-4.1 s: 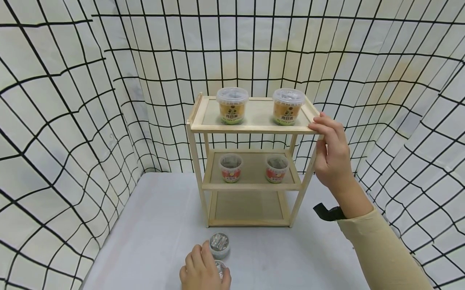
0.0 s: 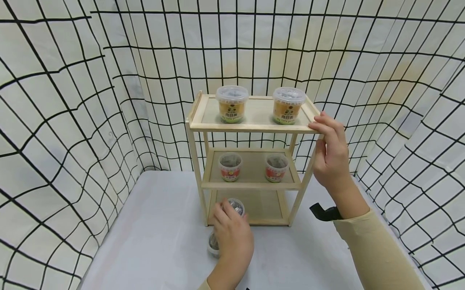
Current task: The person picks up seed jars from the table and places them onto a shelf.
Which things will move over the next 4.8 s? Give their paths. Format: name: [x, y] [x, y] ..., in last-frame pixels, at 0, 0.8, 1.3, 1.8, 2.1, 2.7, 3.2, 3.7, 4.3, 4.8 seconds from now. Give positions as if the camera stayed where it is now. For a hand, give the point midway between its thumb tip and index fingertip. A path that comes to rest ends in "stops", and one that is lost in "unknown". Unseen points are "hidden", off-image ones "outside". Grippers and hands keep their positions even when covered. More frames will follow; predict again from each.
left hand: [227, 206] [225, 197] [223, 196] [223, 198] [222, 198] [222, 199] [223, 199] [224, 196] [226, 197] [224, 200]

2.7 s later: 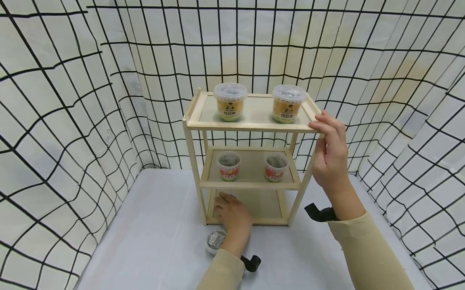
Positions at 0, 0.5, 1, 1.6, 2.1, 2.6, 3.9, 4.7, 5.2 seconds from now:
left hand: [221, 198] [222, 198] [223, 195] [225, 197] [223, 199] [220, 206] [210, 235] stops

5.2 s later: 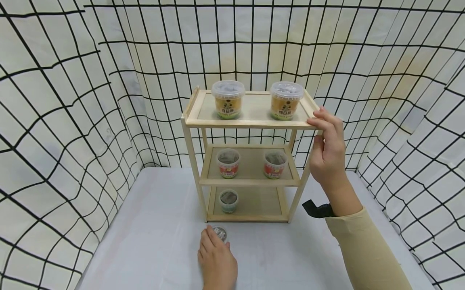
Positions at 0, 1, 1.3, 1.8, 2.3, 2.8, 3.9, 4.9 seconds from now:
small clear seed jar with silver packet: [218, 238] [224, 230] [232, 226] [238, 222] [246, 218] [253, 215] [262, 206] [264, 202]
left hand: [210, 233] [216, 228] [224, 225] [229, 220] [236, 215] [244, 212] [253, 201] [254, 196]

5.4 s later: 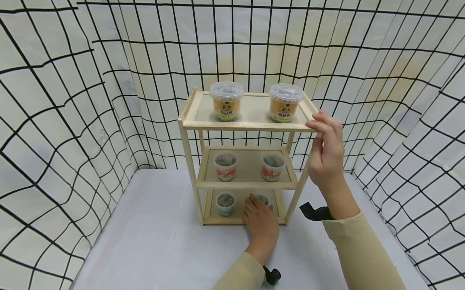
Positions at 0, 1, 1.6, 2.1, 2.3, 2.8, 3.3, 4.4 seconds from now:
left hand: [252, 198] [251, 201] [246, 202] [228, 202] [223, 204] [217, 204] [216, 199] [216, 200]

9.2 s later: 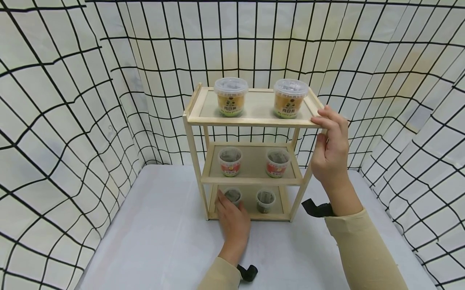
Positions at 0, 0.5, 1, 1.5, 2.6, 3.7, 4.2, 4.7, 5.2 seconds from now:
left hand: [221, 194] [222, 196] [222, 194] [221, 195] [222, 195] [243, 200] [252, 201] [254, 199] [256, 196]

